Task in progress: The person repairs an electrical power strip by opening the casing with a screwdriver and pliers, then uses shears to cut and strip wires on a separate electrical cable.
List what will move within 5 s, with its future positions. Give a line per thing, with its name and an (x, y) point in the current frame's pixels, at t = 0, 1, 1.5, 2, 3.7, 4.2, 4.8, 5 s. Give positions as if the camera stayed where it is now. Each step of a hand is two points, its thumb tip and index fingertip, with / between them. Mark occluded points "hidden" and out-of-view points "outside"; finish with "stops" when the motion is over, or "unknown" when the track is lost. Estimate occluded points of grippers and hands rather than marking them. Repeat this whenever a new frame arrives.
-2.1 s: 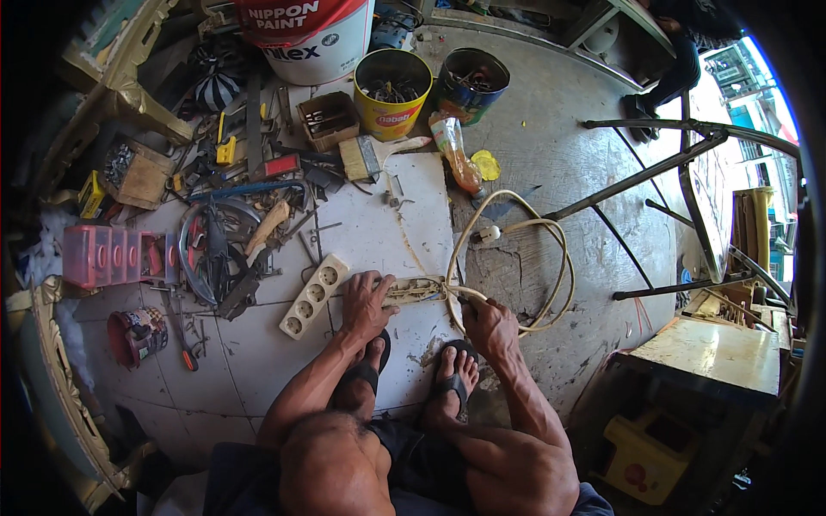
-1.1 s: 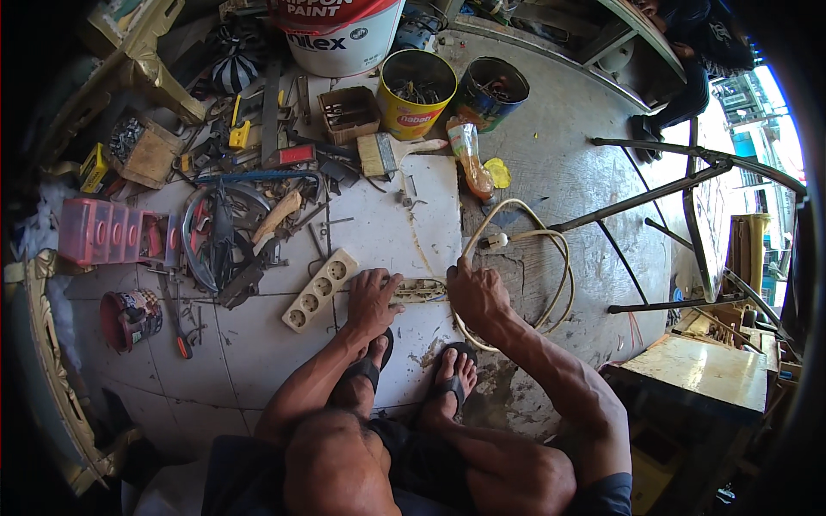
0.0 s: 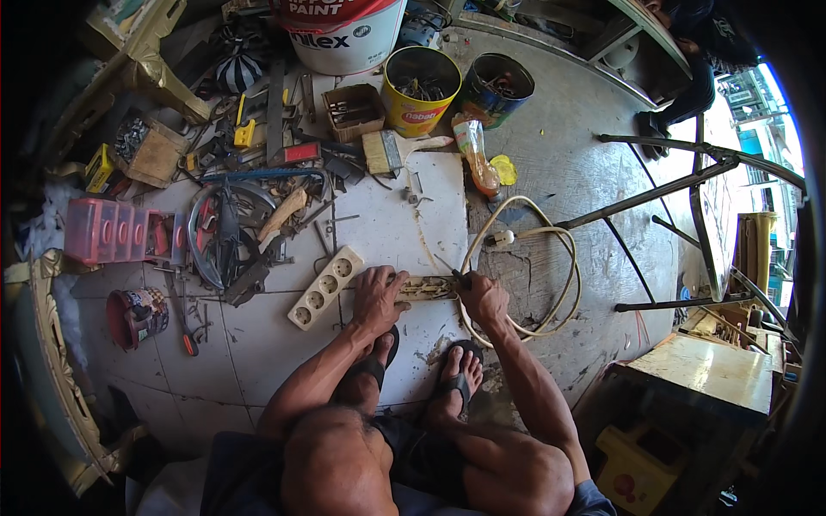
opened cream power strip base: (414, 288) (414, 280) (414, 281) (415, 282) (421, 289) (413, 282) (490, 314) (490, 314)
black-handled screwdriver: (460, 276) (456, 300) (513, 270) (475, 301) (505, 416) (566, 380) (507, 434) (570, 434)
cream power cord with plug: (529, 257) (525, 261) (527, 262) (532, 258) (266, 93) stops
thin orange electrical cable: (641, 328) (641, 328) (641, 328) (641, 328) (641, 328) (615, 369) (637, 421) (629, 398)
left hand: (407, 305)/(405, 275) (408, 301)/(399, 271) (403, 301)/(396, 271) (402, 301)/(395, 270) (379, 294)/(390, 263) (361, 294)/(365, 257) (565, 313)/(562, 341) (538, 242)/(567, 285)
right hand: (456, 285)/(465, 285) (450, 305)/(459, 305) (504, 276)/(512, 278) (472, 313)/(483, 307) (501, 409)/(498, 411) (570, 376)/(577, 382) (509, 436)/(515, 419) (564, 426)/(567, 419)

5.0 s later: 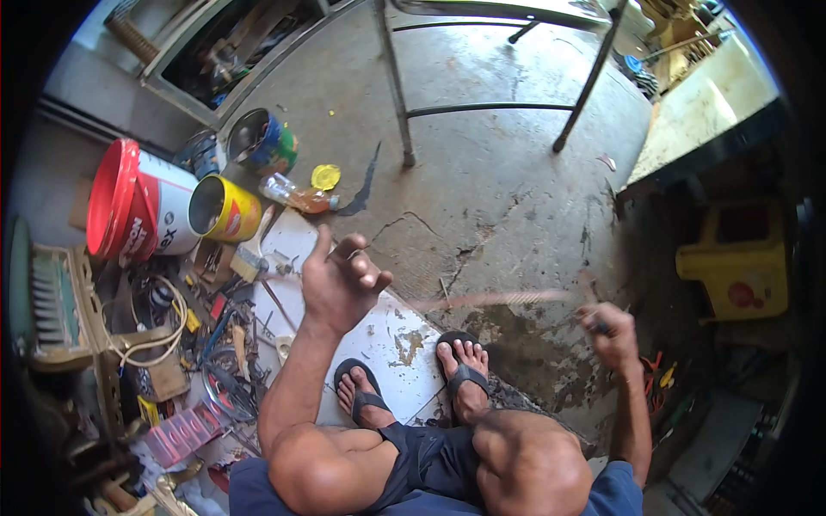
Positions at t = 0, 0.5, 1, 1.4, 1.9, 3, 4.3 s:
black-handled screwdriver: (601, 322) (546, 241) (451, 286) (429, 309) (436, 298) (465, 268) (433, 308)
thin orange electrical cable: (503, 298) (438, 265) (445, 288) (431, 314) (432, 319) (442, 295) (428, 330)
left hand: (326, 231)/(363, 240) (327, 291)/(346, 293) (412, 311)/(413, 293) (371, 288)/(370, 278) (401, 299)/(409, 302) (446, 375)/(447, 343) (393, 309)/(389, 306)
right hand: (587, 321)/(583, 312) (537, 251)/(526, 225) (418, 291)/(418, 290) (404, 315)/(404, 307) (413, 309)/(412, 294) (450, 273)/(449, 271) (404, 315)/(412, 323)

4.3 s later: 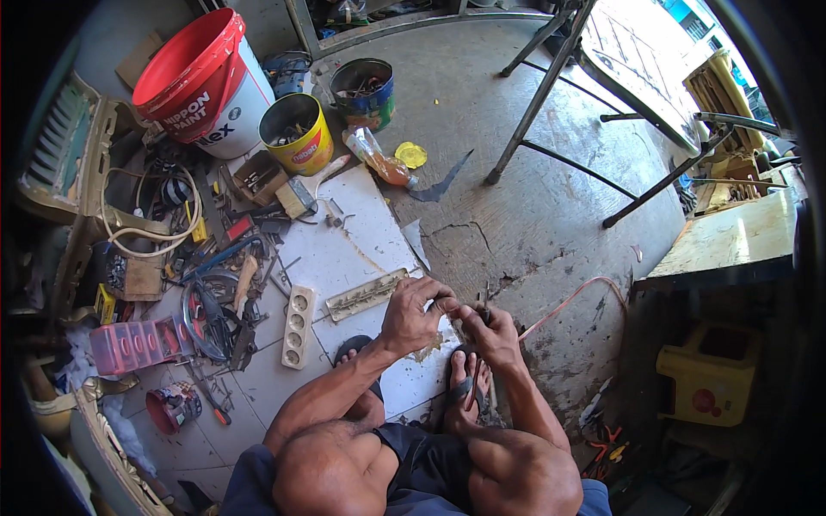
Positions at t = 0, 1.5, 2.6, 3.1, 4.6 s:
opened cream power strip base: (366, 295) (366, 295) (366, 295) (385, 287) (407, 288)
black-handled screwdriver: (485, 313) (481, 308) (472, 309) (485, 303) (468, 317)
thin orange electrical cable: (536, 325) (535, 331) (525, 332) (533, 323) (557, 303)
left hand: (454, 300)/(449, 296) (445, 292)/(438, 289) (418, 284)/(407, 276) (377, 304)/(376, 277) (388, 309)/(399, 283)
right hand: (459, 310)/(457, 320) (457, 302)/(452, 312) (446, 309)/(446, 315) (464, 302)/(464, 293) (464, 300)/(453, 287)

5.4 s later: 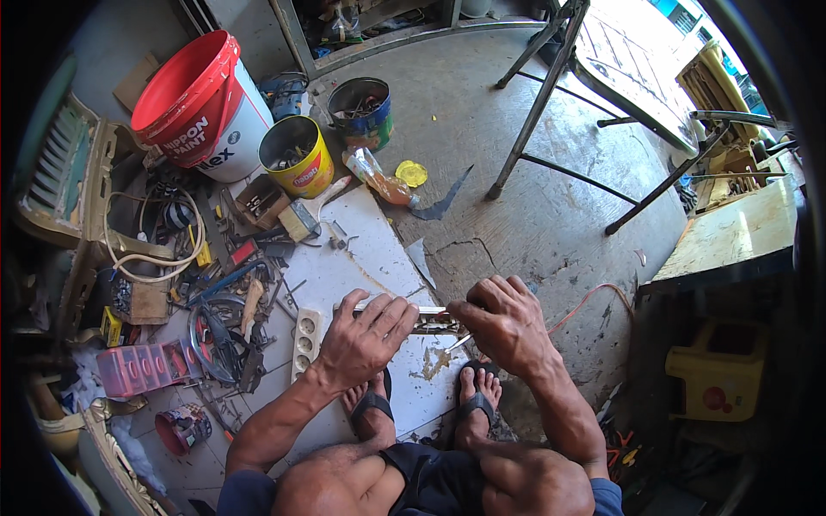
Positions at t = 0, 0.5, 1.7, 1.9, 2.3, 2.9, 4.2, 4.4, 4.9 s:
opened cream power strip base: (421, 320) (412, 323) (427, 350) (421, 346) (408, 341) (413, 339) (397, 325) (391, 311) (389, 295)
black-handled screwdriver: (467, 338) (462, 336) (498, 366) (495, 369) (495, 367) (497, 367) (523, 303) (527, 295) (428, 320)
thin orange electrical cable: (560, 322) (549, 331) (554, 334) (550, 336) (539, 337) (541, 337) (523, 344) (512, 354) (516, 346)
left hand: (399, 333)/(409, 306) (398, 332)/(407, 308) (420, 358)/(436, 326) (416, 356)/(427, 324) (407, 357)/(416, 328) (411, 358)/(423, 326) (405, 342)/(410, 313) (398, 329)/(401, 301) (403, 316)/(401, 289)
right hand: (469, 322)/(456, 311) (465, 324)/(453, 315) (470, 327)/(451, 320) (455, 325)/(439, 317) (440, 324)/(432, 318) (448, 329)/(435, 321) (456, 291)/(452, 283) (502, 279)/(511, 276) (441, 333)/(442, 315)

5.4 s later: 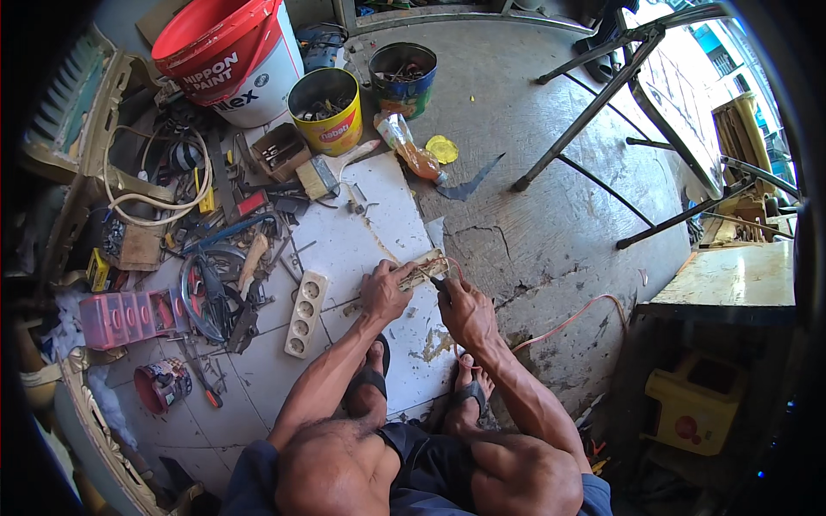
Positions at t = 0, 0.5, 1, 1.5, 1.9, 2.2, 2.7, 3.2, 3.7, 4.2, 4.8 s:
black-handled screwdriver: (439, 285) (440, 281) (441, 281) (434, 267) (439, 270) (442, 269) hidden hidden hidden (424, 271) hidden
right hand: (443, 295)/(445, 288) (444, 290)/(447, 282) (444, 291)/(449, 283) (442, 282)/(446, 272) (447, 275)/(449, 269) (445, 270)/(451, 268) (436, 266)/(441, 264) (434, 279)/(441, 282) (432, 271)/(439, 270) (438, 285)/(443, 283) (441, 282)/(442, 276)

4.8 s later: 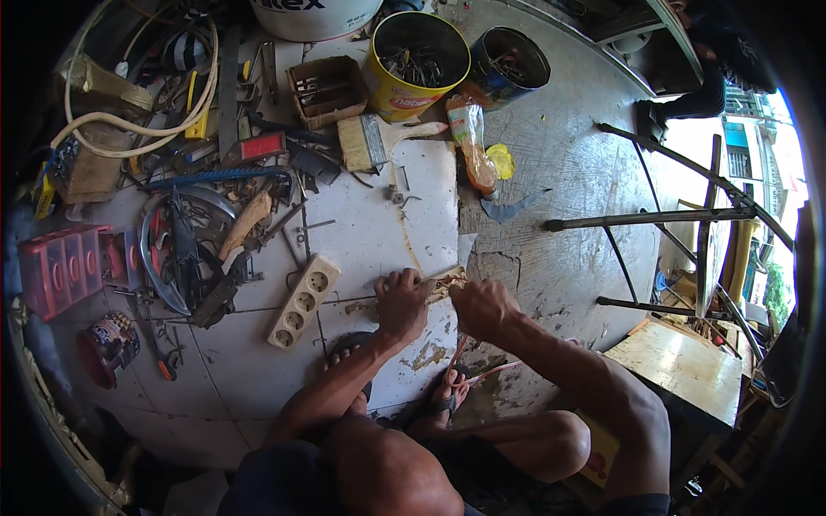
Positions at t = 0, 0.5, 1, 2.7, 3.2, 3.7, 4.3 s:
black-handled screwdriver: hidden hidden hidden (479, 285) (492, 269) (488, 261) (457, 297)
right hand: (463, 304)/(465, 297) (467, 302)/(470, 298) (473, 301)/(477, 297) (480, 291)/(489, 284) (471, 280)/(477, 284) (470, 276)/(480, 280) (454, 305)/(456, 289)

